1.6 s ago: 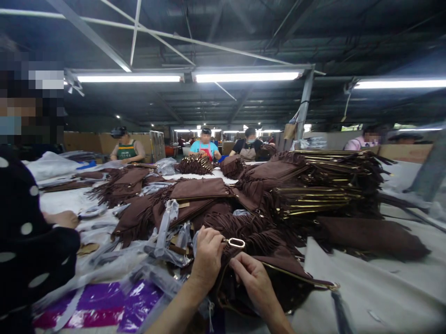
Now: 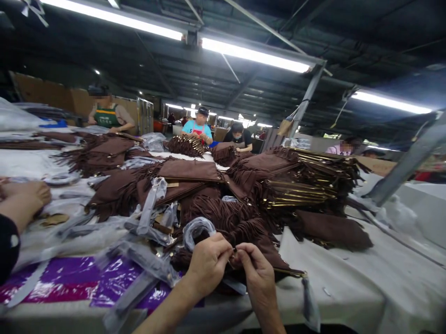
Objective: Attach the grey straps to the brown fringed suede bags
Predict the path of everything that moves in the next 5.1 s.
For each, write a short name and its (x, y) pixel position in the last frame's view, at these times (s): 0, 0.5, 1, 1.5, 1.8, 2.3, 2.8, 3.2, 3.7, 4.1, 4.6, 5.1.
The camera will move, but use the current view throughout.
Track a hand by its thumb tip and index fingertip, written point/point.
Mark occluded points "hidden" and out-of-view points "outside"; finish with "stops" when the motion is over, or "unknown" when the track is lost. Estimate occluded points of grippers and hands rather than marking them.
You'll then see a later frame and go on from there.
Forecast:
coiled grey strap: (199, 232) (200, 234) (201, 236) (209, 235) (214, 246) (256, 268) (248, 257) (253, 267) (249, 298) (254, 298) (252, 280) (242, 255)
brown fringed suede bag: (259, 257) (257, 256) (260, 256) (245, 260) (237, 263) (241, 244) (240, 240) (245, 243) (253, 265) (262, 261) (266, 269) (248, 264)
left hand: (230, 249)/(232, 264) (230, 251)/(230, 265) (228, 252)/(228, 268) (199, 231)/(217, 221) (212, 231)/(216, 230) (251, 256)/(258, 250) (235, 238)/(239, 238) (247, 248)/(251, 251) (254, 269)/(262, 269) (254, 276)/(268, 267) (230, 274)/(228, 268) (235, 237)/(237, 245)
right hand: (238, 250)/(235, 252) (237, 250)/(234, 252) (235, 253)/(230, 257) (248, 281)/(239, 264) (249, 254)/(239, 252) (251, 235)/(245, 240) (264, 235)/(260, 231) (281, 259)/(284, 268) (284, 271)/(285, 285) (293, 267)/(298, 280) (301, 260)/(300, 272) (246, 284)/(239, 254)

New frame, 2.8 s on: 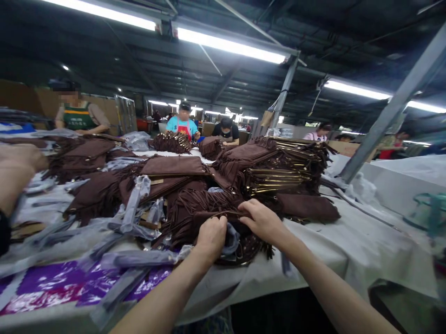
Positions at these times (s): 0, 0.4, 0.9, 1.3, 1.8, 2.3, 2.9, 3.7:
coiled grey strap: (231, 241) (234, 248) (232, 276) (236, 275) (235, 260) (225, 240) (233, 251) (246, 270)
brown fringed suede bag: (226, 228) (231, 230) (237, 252) (244, 248) (248, 253) (231, 252) (223, 240) (221, 258)
left hand: (219, 226)/(224, 225) (229, 233)/(233, 235) (237, 250)/(245, 250) (237, 257)/(249, 247) (215, 258)/(213, 253) (215, 223)/(218, 230) (198, 215)/(197, 223) (241, 293)/(245, 282)
right hand: (244, 219)/(241, 216) (260, 238)/(263, 246) (257, 247)/(261, 259) (262, 241)/(270, 252) (273, 236)/(274, 246) (228, 264)/(221, 238) (239, 257)/(230, 257) (247, 246)/(249, 253)

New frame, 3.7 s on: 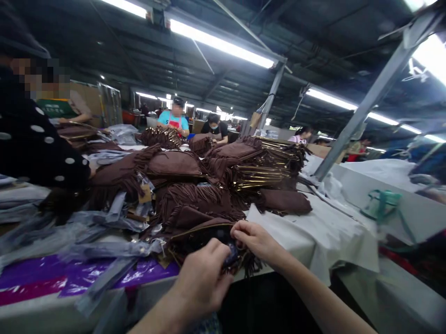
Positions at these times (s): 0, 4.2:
brown fringed suede bag: (208, 243) (155, 155)
left hand: (225, 270)/(229, 262) (164, 230)/(166, 234)
right hand: (231, 231)/(233, 237) (190, 152)/(187, 156)

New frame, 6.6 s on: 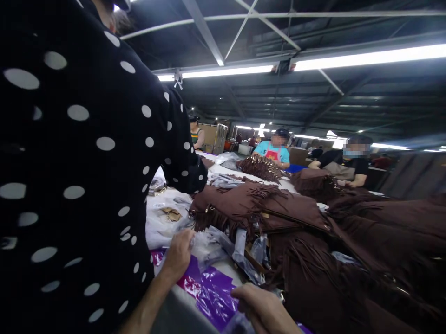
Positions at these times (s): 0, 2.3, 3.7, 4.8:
coiled grey strap: (345, 259) (345, 259) (360, 269) (331, 300)
left hand: (191, 243)/(198, 237) outside (354, 263)/(349, 257) (350, 295)/(350, 283)
right hand: (238, 293)/(225, 292) outside unknown

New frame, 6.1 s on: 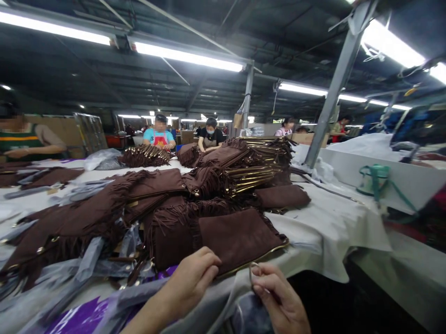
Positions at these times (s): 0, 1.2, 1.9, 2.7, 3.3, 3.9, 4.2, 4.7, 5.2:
coiled grey strap: (251, 314) (208, 257) (217, 282) (215, 292) (212, 296) (190, 280) (192, 270) (192, 274) (189, 273)
brown fringed suede bag: (237, 239) (225, 243) (224, 238) (225, 238) (226, 243) (225, 242) (230, 244) stops
left hand: (217, 274)/(225, 275) (199, 220)/(199, 227) (192, 226)/(202, 220) (193, 237)/(188, 241) (193, 247)/(198, 249) (178, 227)/(180, 232) (192, 222)/(196, 224) (206, 236)/(205, 245) (194, 230)/(195, 240)
right hand: (255, 286)/(250, 293) (211, 245)/(211, 255) (202, 236)/(205, 246) (200, 235)/(205, 246) (199, 245)/(201, 256) (193, 229)/(193, 237) (192, 216)/(195, 225) (202, 204)/(203, 205) (204, 220)/(205, 218)

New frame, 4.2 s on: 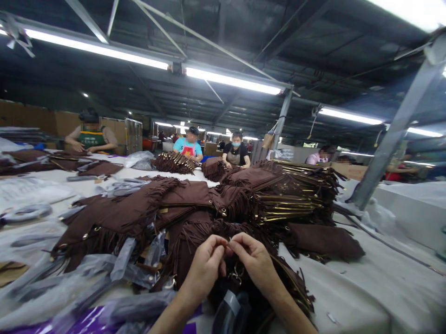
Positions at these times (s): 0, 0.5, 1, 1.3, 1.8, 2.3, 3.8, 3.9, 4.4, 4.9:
coiled grey strap: (230, 311) (234, 318) (229, 314) (229, 317) (230, 330) (230, 330) hidden hidden hidden hidden
brown fringed suede bag: (261, 283) (265, 287) (263, 290) (262, 292) (264, 293) (265, 291) (262, 290) (261, 289) (257, 287) (261, 299)
left hand: (227, 247)/(230, 250) (244, 269)/(241, 281) (232, 258)/(230, 270) (234, 262)/(233, 273) (236, 273)/(233, 289) (237, 275)/(236, 292) (202, 299)/(221, 283) (197, 296)/(216, 282) outside outside
right hand: (229, 240)/(230, 251) (244, 231)/(241, 231) (245, 251)/(241, 245) (244, 250)/(241, 248) (243, 269)/(243, 274) (241, 271)/(242, 279) (265, 316)/(258, 307) (265, 316)/(258, 307) outside outside

